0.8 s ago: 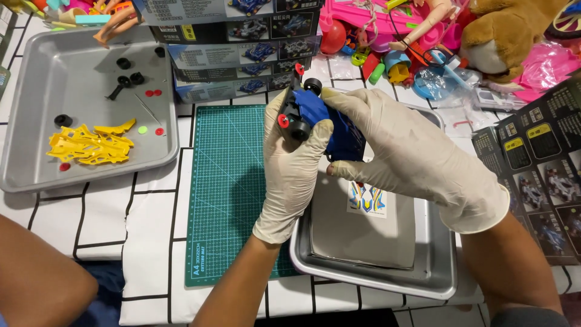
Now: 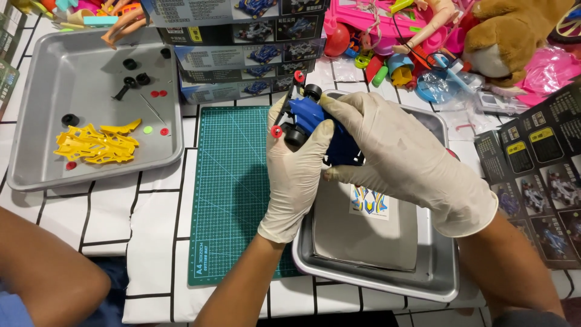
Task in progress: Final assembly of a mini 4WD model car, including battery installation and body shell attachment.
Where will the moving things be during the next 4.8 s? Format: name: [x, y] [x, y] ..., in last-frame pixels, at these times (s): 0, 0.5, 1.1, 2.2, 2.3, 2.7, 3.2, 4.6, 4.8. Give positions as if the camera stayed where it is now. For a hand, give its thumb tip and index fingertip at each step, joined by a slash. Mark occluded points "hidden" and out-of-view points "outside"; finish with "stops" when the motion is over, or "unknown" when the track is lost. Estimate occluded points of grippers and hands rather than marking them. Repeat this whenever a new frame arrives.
blue mini 4WD model car: [321, 127] [314, 127] [303, 121] [302, 117] [304, 120] [310, 121] [311, 112] [316, 121] [310, 117]
left hand: [328, 123]/[298, 95] [308, 111]/[311, 110] [296, 107]/[300, 106] [295, 107]/[288, 99] [299, 108]/[293, 100] [309, 112]/[300, 99] [306, 109]/[308, 96] [313, 115]/[315, 109] [300, 109]/[301, 108]
right hand: [333, 177]/[326, 96] [371, 133]/[357, 88] [355, 143]/[355, 122] [359, 125]/[362, 101] [362, 125]/[361, 100] [336, 156]/[324, 99] [334, 154]/[326, 94] [324, 158]/[321, 97] [362, 143]/[351, 79]

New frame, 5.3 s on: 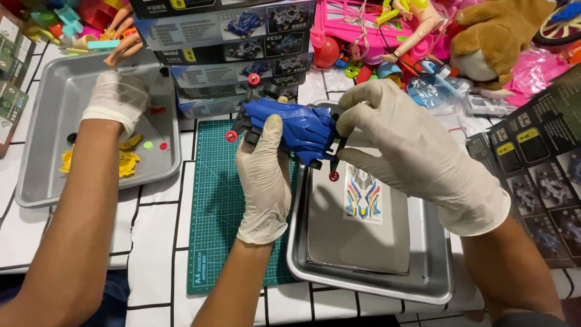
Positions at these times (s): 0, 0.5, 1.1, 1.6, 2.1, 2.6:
blue mini 4WD model car: [289, 126] [286, 125] [299, 131] [364, 196] [365, 191] [359, 199]
left hand: [275, 118]/[273, 110] [272, 118]/[267, 108] [298, 127]/[291, 117] [375, 197]/[365, 166] [351, 159]/[337, 138] [325, 166]/[311, 153]
right hand: [335, 150]/[341, 129] [328, 140]/[336, 129] [365, 129]/[365, 110] [384, 142]/[391, 126] [367, 165]/[365, 140] [389, 148]/[385, 122]

